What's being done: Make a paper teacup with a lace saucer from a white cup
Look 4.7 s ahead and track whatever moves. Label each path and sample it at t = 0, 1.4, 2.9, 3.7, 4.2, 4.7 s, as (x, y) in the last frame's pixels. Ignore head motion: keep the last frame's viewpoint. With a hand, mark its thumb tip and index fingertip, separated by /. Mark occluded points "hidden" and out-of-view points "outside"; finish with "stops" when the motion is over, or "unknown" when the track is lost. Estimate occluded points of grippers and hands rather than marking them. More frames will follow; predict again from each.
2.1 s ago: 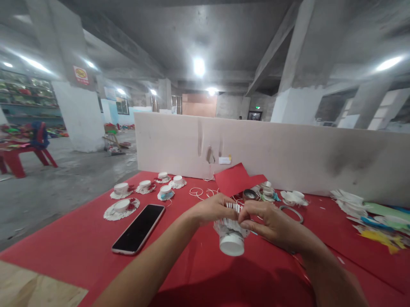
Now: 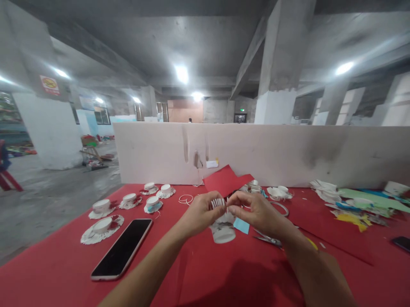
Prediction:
left hand: (226, 207)/(224, 211) (225, 208)/(222, 213) (227, 210)/(224, 213) (227, 204)/(227, 203) (231, 212)/(231, 210) (226, 211)/(225, 212)

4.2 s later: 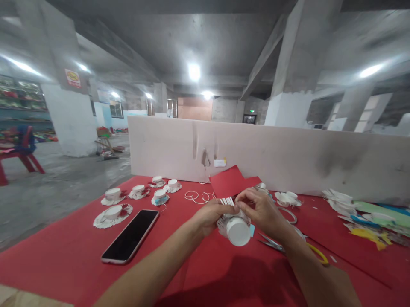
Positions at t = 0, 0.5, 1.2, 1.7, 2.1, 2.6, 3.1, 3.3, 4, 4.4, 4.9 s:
white paper cup with fringed rim: (236, 225) (232, 225) (231, 232) (234, 235) (233, 236) (233, 233) (236, 229) (236, 229) (239, 227) (239, 218) (235, 221)
left hand: (240, 212)/(239, 210) (235, 211)/(234, 211) (235, 218)/(236, 219) (238, 218)/(241, 220) (240, 217)/(238, 221) (238, 208)/(234, 212) (239, 205)/(235, 211) (238, 206)/(234, 211) (238, 206)/(233, 211) (235, 193)/(235, 192) (241, 210)/(243, 208)
right hand: (241, 203)/(237, 205) (242, 207)/(235, 209) (239, 213)/(235, 215) (240, 219)/(237, 220) (238, 222)/(240, 224) (242, 215)/(241, 218) (242, 206)/(240, 207) (240, 209)/(241, 217) (239, 208)/(242, 217) (241, 198)/(244, 206) (242, 202)/(241, 206)

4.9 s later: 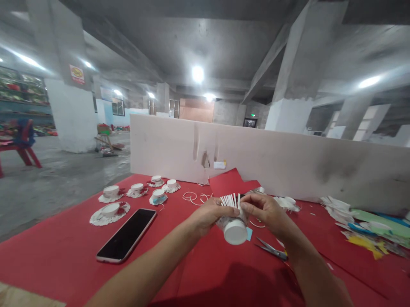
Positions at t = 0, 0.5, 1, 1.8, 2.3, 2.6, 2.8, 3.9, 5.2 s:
white paper cup with fringed rim: (234, 223) (231, 229) (231, 230) (231, 232) (232, 235) (231, 232) (232, 230) (233, 232) (235, 229)
left hand: (240, 213)/(242, 211) (236, 215)/(238, 217) (237, 216)/(238, 219) (239, 223)/(240, 225) (242, 224)/(241, 227) (242, 221)/(241, 225) (243, 220)/(240, 223) (242, 222)/(238, 227) (240, 211)/(235, 214)
right hand: (241, 204)/(240, 208) (242, 209)/(239, 212) (242, 211)/(235, 213) (244, 220)/(240, 222) (246, 222)/(239, 224) (244, 220)/(241, 220) (245, 219)/(242, 219) (245, 228)/(243, 226) (247, 208)/(243, 211)

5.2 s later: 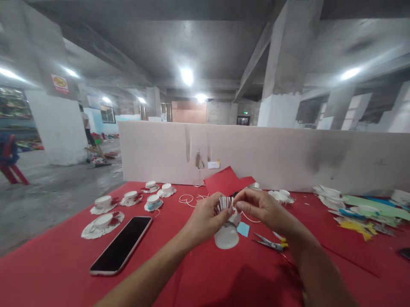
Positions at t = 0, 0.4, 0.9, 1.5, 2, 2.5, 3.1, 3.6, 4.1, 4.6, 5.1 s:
white paper cup with fringed rim: (227, 228) (228, 224) (228, 225) (230, 222) (231, 222) (228, 224) (225, 230) (224, 232) stops
left hand: (231, 209)/(227, 212) (230, 206)/(223, 213) (230, 206)/(224, 214) (231, 206)/(225, 214) (231, 205)/(225, 213) (231, 205)/(228, 210) (229, 215)/(231, 217) (228, 215)/(231, 216) (228, 214)/(230, 217) (231, 219)/(232, 221) (231, 216)/(228, 219)
right hand: (237, 205)/(234, 208) (234, 206)/(237, 217) (233, 207)/(241, 218) (237, 206)/(240, 215) (235, 206)/(238, 216) (235, 205)/(232, 210) (233, 208)/(232, 211) (233, 208)/(232, 211) (233, 210)/(225, 210) (234, 217)/(227, 218) (235, 217)/(231, 218)

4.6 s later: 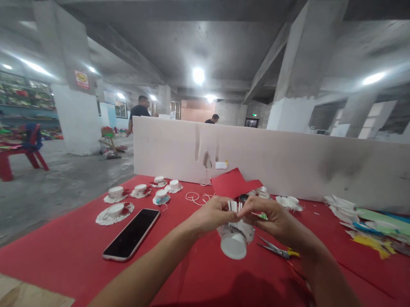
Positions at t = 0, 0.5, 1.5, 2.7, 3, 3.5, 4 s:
white paper cup with fringed rim: (234, 235) (235, 234) (235, 238) (239, 228) (241, 228) (236, 220) (235, 224)
left hand: (242, 219)/(242, 221) (242, 216)/(238, 219) (240, 216)/(235, 218) (237, 209)/(239, 212) (237, 209)/(238, 212) (238, 205)/(236, 203) (241, 212)/(243, 212)
right hand: (244, 218)/(237, 218) (246, 217)/(242, 219) (245, 221)/(246, 225) (244, 209)/(242, 215) (241, 208)/(242, 216) (240, 203)/(241, 207) (244, 201)/(242, 202)

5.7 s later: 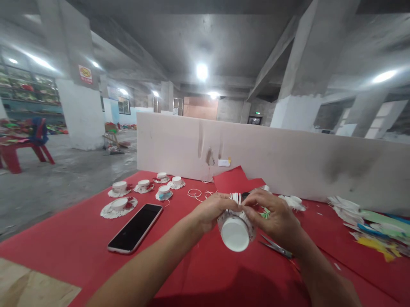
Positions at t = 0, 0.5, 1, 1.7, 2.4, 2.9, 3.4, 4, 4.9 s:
white paper cup with fringed rim: (235, 228) (238, 233) (239, 240) (237, 227) (238, 223) (240, 223) (240, 220) (240, 215) (241, 219)
left hand: (241, 210)/(238, 211) (245, 219)/(248, 218) (248, 228)/(251, 229) (244, 214)/(242, 214) (248, 211)/(241, 209) (244, 207)/(241, 212) (240, 201)/(235, 209) (241, 194)/(237, 190) (240, 195)/(234, 201)
right hand: (247, 208)/(245, 212) (249, 214)/(243, 214) (251, 228)/(249, 229) (247, 212)/(248, 213) (250, 207)/(247, 208) (248, 205)/(247, 213) (243, 202)/(248, 214) (245, 198)/(246, 207) (249, 202)/(247, 207)

